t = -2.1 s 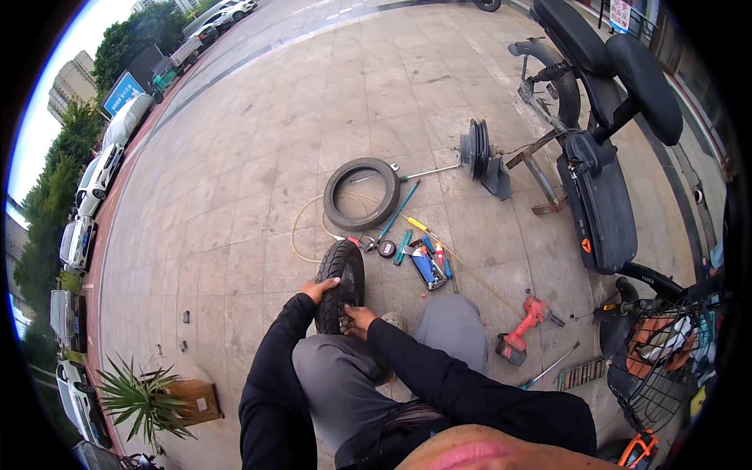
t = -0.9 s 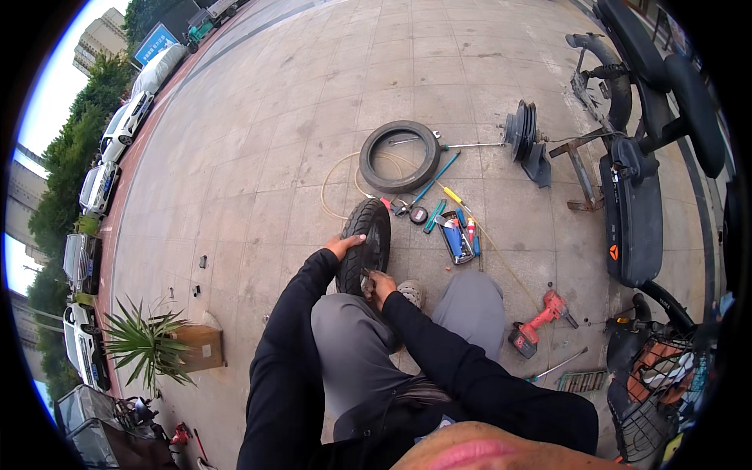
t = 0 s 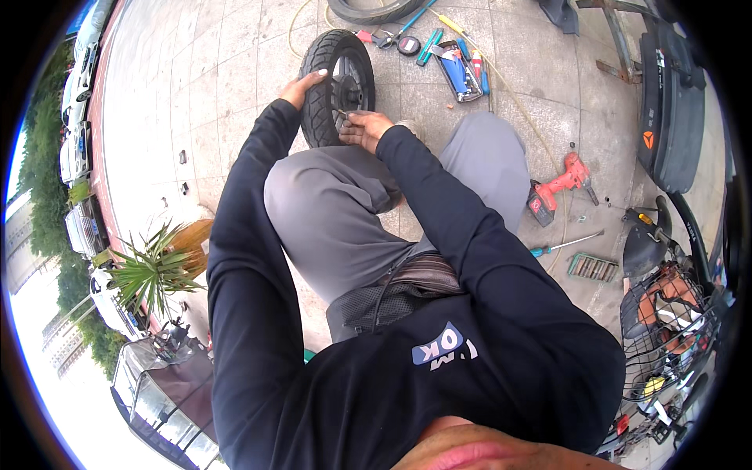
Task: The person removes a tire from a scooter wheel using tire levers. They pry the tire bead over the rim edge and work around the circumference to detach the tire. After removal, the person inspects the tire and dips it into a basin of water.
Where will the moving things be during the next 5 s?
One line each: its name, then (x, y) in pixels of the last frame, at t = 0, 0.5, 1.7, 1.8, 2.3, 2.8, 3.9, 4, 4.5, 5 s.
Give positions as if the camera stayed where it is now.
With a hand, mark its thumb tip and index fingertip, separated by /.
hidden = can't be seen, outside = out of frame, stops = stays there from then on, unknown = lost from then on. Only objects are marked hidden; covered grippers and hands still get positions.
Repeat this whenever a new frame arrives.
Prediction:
scooter wheel with black tire: (338, 88) (336, 86) (334, 90) (333, 91) (331, 93) (330, 95) (333, 94) (333, 92) (317, 102) (316, 102)
left hand: (321, 73)/(328, 82) (317, 73)/(324, 81) (309, 70)/(319, 76) (306, 73)/(316, 77) (303, 75)/(315, 78) (298, 79)/(309, 81) (308, 78)/(317, 81) (308, 77)/(317, 82) (292, 92)/(268, 92) (288, 101)/(256, 97)
right hand: (350, 114)/(344, 116) (347, 111)/(352, 119) (359, 101)/(350, 113) (356, 103)/(350, 118) (350, 110)/(351, 112) (348, 107)/(347, 117) (352, 108)/(344, 110) (356, 107)/(346, 109) (392, 100)/(397, 93) (387, 106)/(390, 100)

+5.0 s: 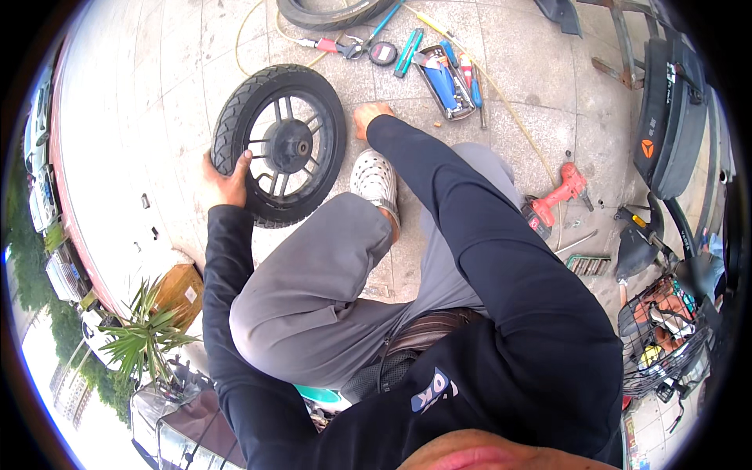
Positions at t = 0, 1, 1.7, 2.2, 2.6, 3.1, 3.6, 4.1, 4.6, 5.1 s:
scooter wheel with black tire: (281, 145) (291, 168) (357, 197) (367, 207) (358, 203) (356, 201) (355, 198) (358, 198) (349, 187) (348, 180)
left hand: (247, 153)/(208, 150) (242, 209)/(185, 164) (336, 222)/(316, 193) (357, 246)/(349, 223) (350, 249)/(345, 227) (347, 246)/(343, 225) (345, 243)/(338, 222) (326, 253)/(310, 212) (343, 238)/(331, 211) (343, 234)/(332, 217)
right hand: (362, 128)/(363, 119) (517, 120)/(529, 67) (375, 210)/(353, 178) (391, 234)/(375, 222) (385, 236)/(369, 222) (386, 238)/(368, 220) (383, 237)/(364, 217) (398, 236)/(373, 206) (361, 228)/(351, 206) (354, 226)/(351, 212)

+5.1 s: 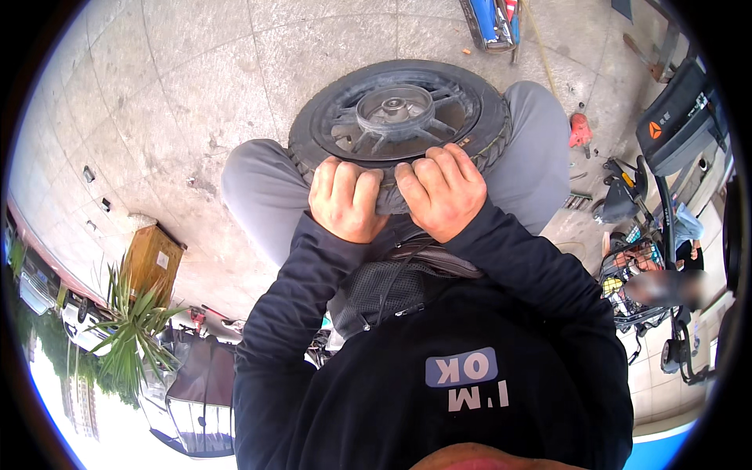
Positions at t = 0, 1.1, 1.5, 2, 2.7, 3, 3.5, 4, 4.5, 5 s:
scooter wheel with black tire: (397, 125) (399, 138) (394, 133) (388, 135) (391, 137) (391, 135) (380, 68) (393, 112) (392, 137) (407, 150)
left hand: (385, 189)/(377, 172) (345, 170)/(329, 142) (337, 175)/(332, 155) (323, 187)/(301, 155) (323, 187)/(310, 168) (325, 185)/(308, 166) (324, 81)/(274, 43) (383, 149)/(395, 113) (388, 150)/(367, 102) (401, 157)/(389, 122)
right hand: (411, 186)/(410, 170) (458, 148)/(460, 112) (458, 159)/(456, 133) (459, 159)/(458, 137) (459, 166)/(458, 148) (459, 162)/(457, 141) (438, 72)/(455, 20) (473, 130)/(487, 86) (420, 139)/(410, 89) (433, 148)/(433, 112)

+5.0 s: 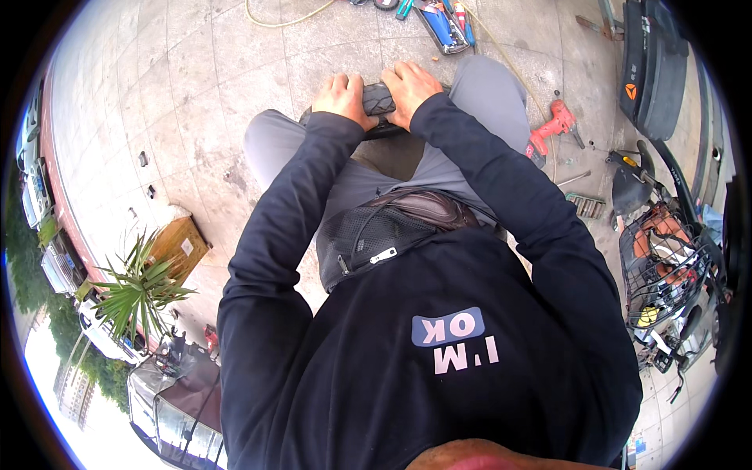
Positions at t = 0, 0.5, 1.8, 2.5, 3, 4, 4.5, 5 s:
scooter wheel with black tire: (374, 109) (378, 115) (353, 100) (351, 91) (368, 97) (351, 93) (357, 96) (372, 94)
left hand: (371, 118)/(357, 87) (372, 116)/(360, 90) (343, 117)/(321, 89) (315, 122)/(291, 96) (344, 118)/(332, 96) (324, 113)/(298, 91) (355, 113)/(328, 79) (366, 114)/(339, 82)
right hand: (395, 108)/(385, 76) (395, 111)/(389, 87) (379, 100)/(377, 68) (404, 82)/(398, 48) (376, 109)/(366, 79) (397, 86)/(384, 51) (386, 92)/(359, 58) (394, 94)/(374, 64)

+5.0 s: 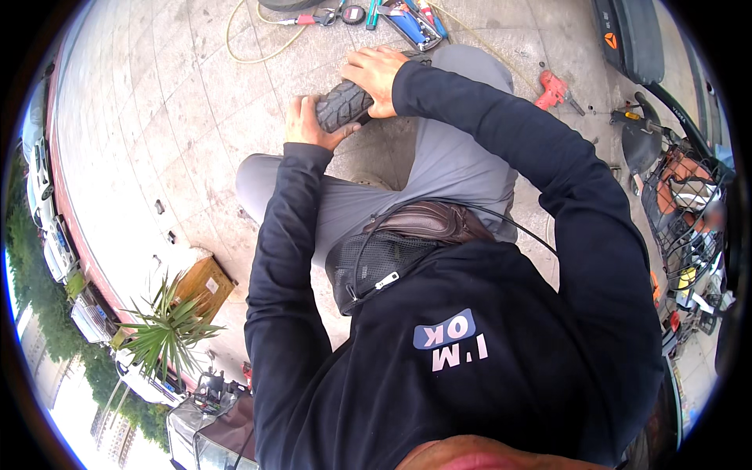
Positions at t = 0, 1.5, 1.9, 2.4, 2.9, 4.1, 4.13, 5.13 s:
scooter wheel with black tire: (353, 102) (329, 93) (274, 40) (302, 49) (327, 43) (353, 34) (352, 33) outside
left hand: (351, 123)/(319, 98) (307, 104)/(269, 89) (163, 179)/(179, 129) (192, 144)/(204, 111) (220, 101)/(215, 65) (275, 81)/(287, 41) (275, 82)/(286, 42) (174, 56)/outside
right hand: (373, 98)/(345, 72) (365, 69)/(362, 13) (431, 6)/outside outside outside outside (297, 2)/outside (407, 36)/outside

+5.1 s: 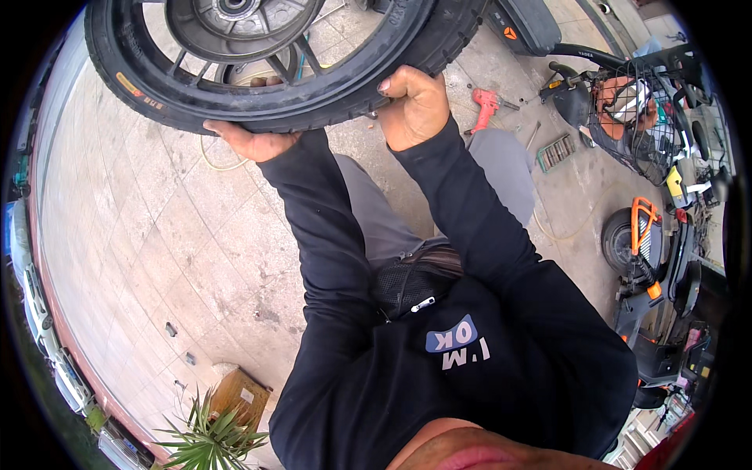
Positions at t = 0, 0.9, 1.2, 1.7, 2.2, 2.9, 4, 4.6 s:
scooter wheel with black tire: (270, 35) (337, 59) (384, 87) (398, 91) (379, 81) (353, 74) (376, 88) (397, 73)
long teal-handled screwdriver: (532, 136) (532, 136) (532, 136) (532, 136) (532, 136) (532, 136) (515, 156) (587, 100)
left hand: (203, 134)/(225, 90) (224, 113)/(247, 90) (285, 121)/(304, 103) (292, 88)/(297, 63) (263, 82)/(267, 65) (230, 80)/(238, 70) (350, 45)/outside (384, 35)/outside
right hand: (388, 89)/(387, 60) (448, 102)/(445, 79) (477, 133)/(476, 113) (467, 134)/(481, 108) (455, 114)/(450, 102) (449, 99)/(441, 95) (502, 169)/(513, 175) (615, 143)/(613, 128)

